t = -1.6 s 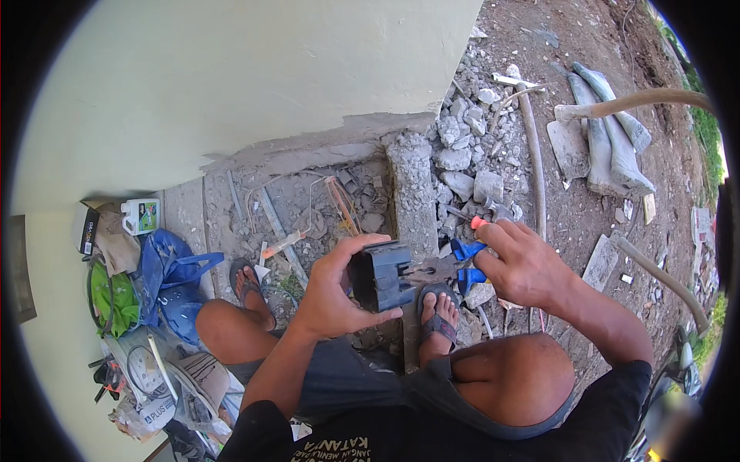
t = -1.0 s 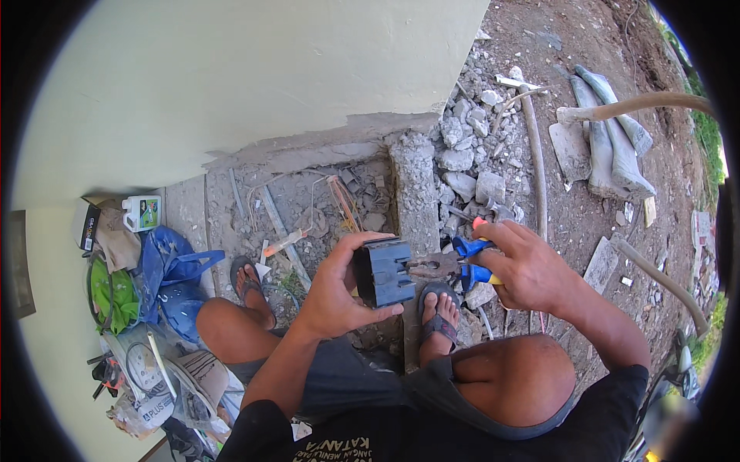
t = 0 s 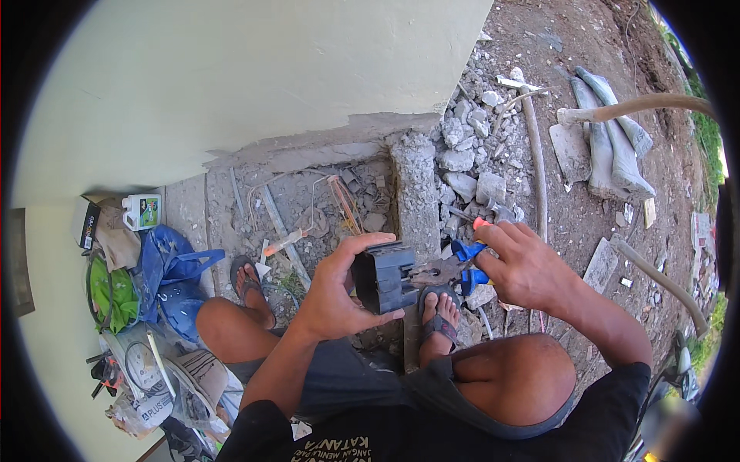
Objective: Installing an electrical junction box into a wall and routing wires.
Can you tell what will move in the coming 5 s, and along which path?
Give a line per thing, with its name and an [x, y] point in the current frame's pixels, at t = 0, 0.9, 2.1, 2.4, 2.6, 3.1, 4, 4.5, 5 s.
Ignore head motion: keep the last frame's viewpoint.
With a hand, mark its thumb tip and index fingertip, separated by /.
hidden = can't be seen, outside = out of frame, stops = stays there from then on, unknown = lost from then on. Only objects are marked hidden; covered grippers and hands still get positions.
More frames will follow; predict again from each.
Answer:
black plastic junction box: [385, 277] [379, 272] [389, 262] [380, 274] [383, 268] [383, 271] [396, 263] [395, 264] [391, 278]
pliers with blue and yellow handles: [460, 268] [459, 265] [461, 252] [459, 262] [461, 259] [459, 259] [460, 250] [461, 254] [466, 269]
left hand: [400, 310]/[385, 235] [394, 303]/[378, 233] [410, 307]/[390, 242] [394, 304]/[380, 231] [403, 308]/[382, 234] [399, 297]/[382, 233] [417, 302]/[394, 243] [415, 304]/[393, 239] [404, 316]/[394, 239]
right hand: [498, 274]/[489, 258] [491, 272]/[490, 256] [490, 262]/[491, 250] [487, 266]/[485, 255] [488, 265]/[487, 251] [487, 260]/[483, 247] [496, 261]/[490, 247] [489, 265]/[492, 254] [493, 274]/[493, 261]

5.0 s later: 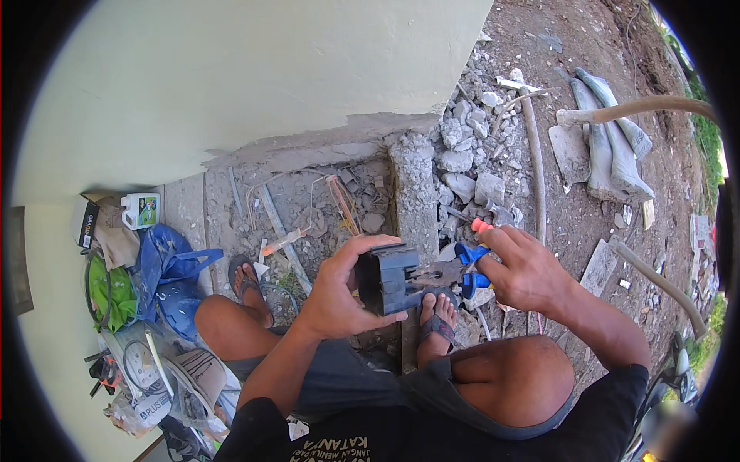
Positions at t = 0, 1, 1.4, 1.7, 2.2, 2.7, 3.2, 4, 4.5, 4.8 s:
black plastic junction box: [387, 280] [385, 276] [387, 275] [381, 277] [380, 277] [382, 277] [385, 265] [382, 272] [381, 279] [393, 266]
left hand: [400, 317]/[391, 240] [399, 310]/[388, 239] [406, 313]/[387, 240] [398, 310]/[385, 238] [395, 307]/[385, 236] [396, 302]/[385, 235] [401, 301]/[384, 230] [397, 311]/[387, 235] [394, 313]/[388, 240] [411, 316]/[396, 241]

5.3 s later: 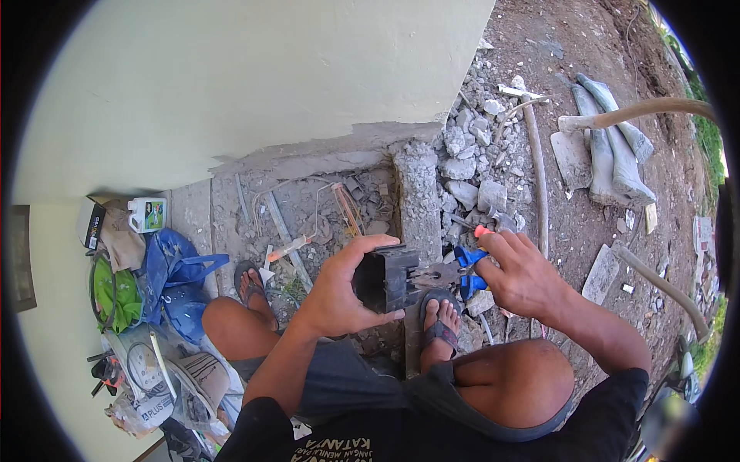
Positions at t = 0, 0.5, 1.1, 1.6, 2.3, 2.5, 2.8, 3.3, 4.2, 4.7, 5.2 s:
black plastic junction box: [386, 280] [385, 277] [393, 268] [387, 277] [367, 258] [361, 262] [343, 282] [345, 261] [340, 253] stops
pliers with blue and yellow handles: [461, 273] [461, 270] [466, 265] [462, 258] [439, 293] [430, 301] [410, 294] [408, 292] [414, 284] [408, 293] [415, 276]
left hand: [401, 310]/[394, 244] [402, 314]/[391, 238] [403, 305]/[398, 251] [385, 274]/[397, 254] [382, 283]/[378, 247] [384, 240]/[379, 247] [357, 246]/[358, 290] [360, 296]/[355, 227] [338, 284]/[345, 232] [344, 277]/[324, 233] [351, 271]/[339, 239]
right hand: [489, 279]/[490, 269] [487, 275]/[488, 263] [492, 275]/[496, 263] [490, 273]/[491, 265] [468, 318]/[465, 317] [456, 335]/[461, 331] [442, 306]/[431, 298] [427, 318]/[421, 315] [429, 311]/[418, 311] [433, 325]/[409, 325] [432, 306]/[420, 289]

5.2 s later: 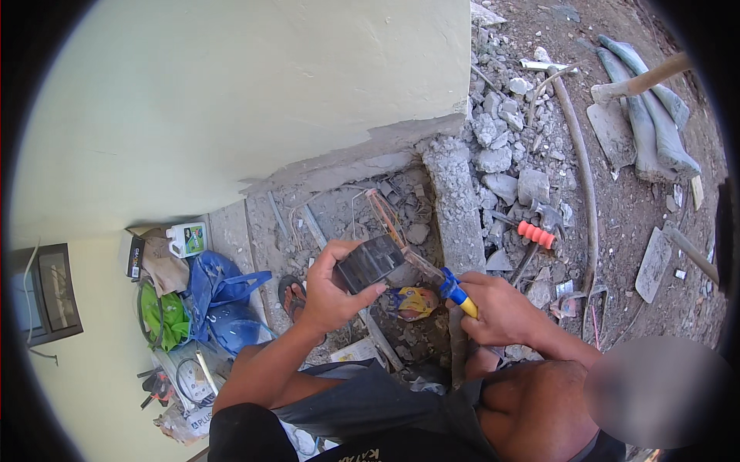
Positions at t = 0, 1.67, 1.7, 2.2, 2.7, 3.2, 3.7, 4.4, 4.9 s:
black plastic junction box: [369, 264] [375, 250] [374, 255] [371, 279] [367, 292] [375, 263] [379, 267] [389, 241] [428, 230]
pliers with blue and yellow handles: [451, 288] [438, 283] [437, 286] [423, 318] [435, 288] [451, 293] [434, 318] [514, 269] [558, 255]
left hand: [380, 288]/[365, 256] [390, 269]/[359, 214] [391, 277]/[364, 215] [392, 261]/[382, 255] [380, 256]/[386, 274] [381, 308]/[371, 240] [387, 261]/[373, 253] [372, 234]/[389, 213] [405, 212]/[427, 207]
right hand: [470, 319]/[458, 301] [460, 307]/[452, 296] [458, 313]/[448, 304] [452, 341]/[443, 339] [461, 308]/[452, 294] [469, 330]/[456, 331] [457, 345]/[447, 348] [512, 299]/[530, 284] [586, 265]/[626, 233]

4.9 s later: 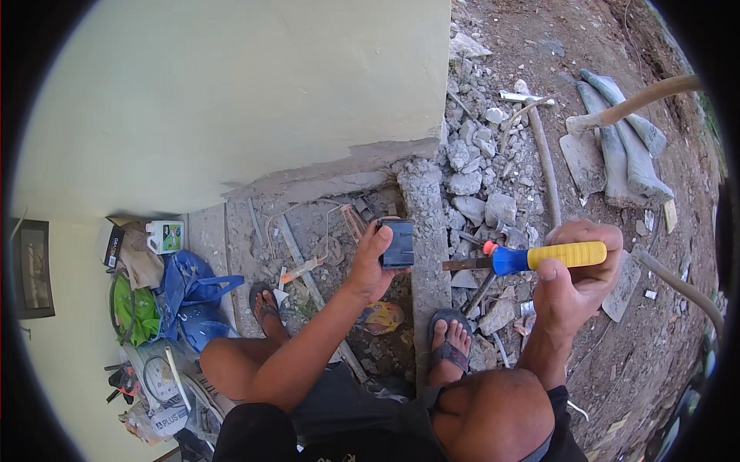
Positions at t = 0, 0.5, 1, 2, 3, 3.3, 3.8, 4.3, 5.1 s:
black plastic junction box: [397, 244] [430, 260] [436, 271] [438, 261] [432, 260] [401, 246] [397, 229] [350, 135] [82, 299]
pliers with blue and yellow handles: [511, 261] [496, 271] [483, 269] [493, 265] [501, 272] [559, 259] [541, 298] hidden hidden
left hand: [377, 225]/[397, 223] [411, 241]/[428, 236] [415, 245]/[446, 251] [407, 233]/[439, 246] [406, 234]/[435, 243] [418, 253]/[390, 222] [410, 233]/[401, 210] [340, 174]/[313, 125] [71, 285]/[88, 284]
right hand: [537, 268]/[577, 243] [520, 268]/[579, 254] [479, 277]/[506, 245] [473, 253]/[508, 249] [502, 257]/[541, 253] [576, 227]/[588, 243] [547, 277]/[554, 280] [376, 123]/[361, 96] unknown

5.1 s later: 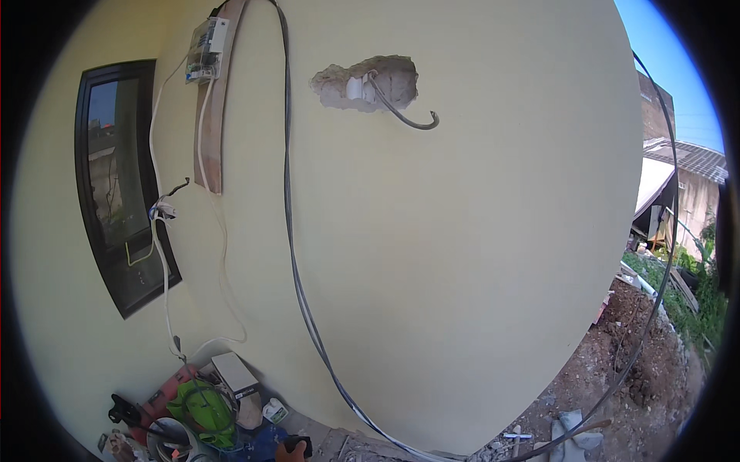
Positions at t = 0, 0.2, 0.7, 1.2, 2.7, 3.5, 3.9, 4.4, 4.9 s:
black plastic junction box: [297, 447] [269, 419] [331, 218] [361, 213] [421, 173] [434, 143] [402, 119] [398, 94] [390, 98]
short grey electrical cable: [399, 114] [399, 114] [402, 119] [390, 110] [390, 110] [402, 104] [398, 107] [397, 67] [382, 93]
left hand: [306, 442]/[298, 441] [271, 427]/[261, 408] [309, 191]/[339, 201] [340, 167]/[368, 202] [387, 148]/[416, 169] [406, 117]/[432, 133] [376, 93]/[394, 116] [384, 95]/[383, 88] [377, 99]/[371, 93]
right hand: outside outside [432, 124]/[424, 155] [402, 143]/[413, 165] [444, 104]/[451, 116] [463, 124]/[452, 121] [457, 159]/[423, 142] [401, 30]/[405, 46] [412, 100]/[397, 91]

